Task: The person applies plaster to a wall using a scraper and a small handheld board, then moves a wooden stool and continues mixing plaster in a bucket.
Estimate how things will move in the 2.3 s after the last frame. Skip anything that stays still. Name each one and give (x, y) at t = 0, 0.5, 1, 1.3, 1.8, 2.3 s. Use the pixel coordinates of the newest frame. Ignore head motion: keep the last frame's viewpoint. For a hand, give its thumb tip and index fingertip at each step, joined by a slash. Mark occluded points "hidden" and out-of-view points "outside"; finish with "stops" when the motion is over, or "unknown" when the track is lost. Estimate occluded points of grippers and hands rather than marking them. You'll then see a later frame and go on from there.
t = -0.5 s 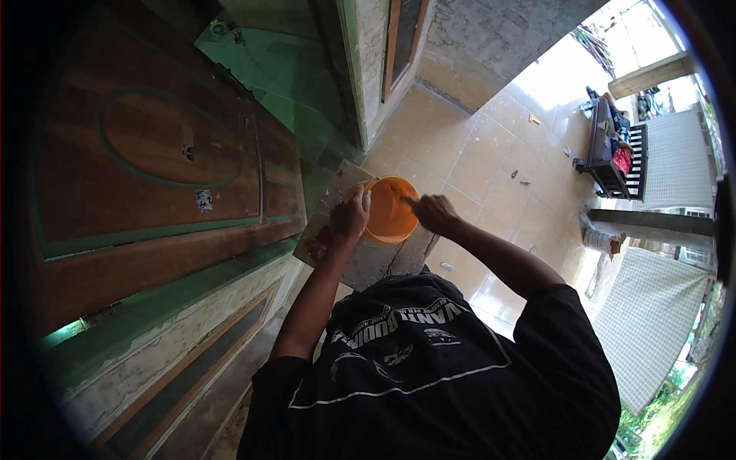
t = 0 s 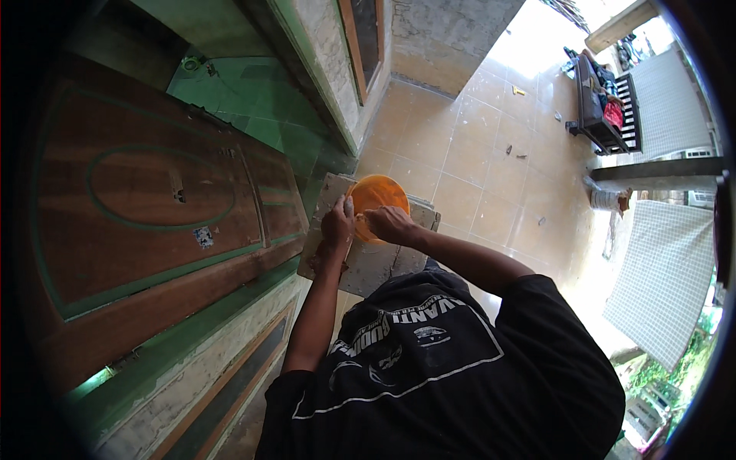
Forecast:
small plaster scraper: (362, 215) (357, 226) (370, 196) (381, 220) (367, 216) (370, 217)
left hand: (350, 199)/(344, 196) (344, 200)/(340, 194) (350, 200)/(345, 196) (346, 207)/(339, 202) (339, 214)/(334, 209) (338, 213)/(335, 212)
right hand: (372, 217)/(374, 216) (372, 229)/(367, 227) (382, 207)/(375, 202) (386, 222)/(385, 222) (380, 211)/(374, 215) (391, 230)/(379, 218)

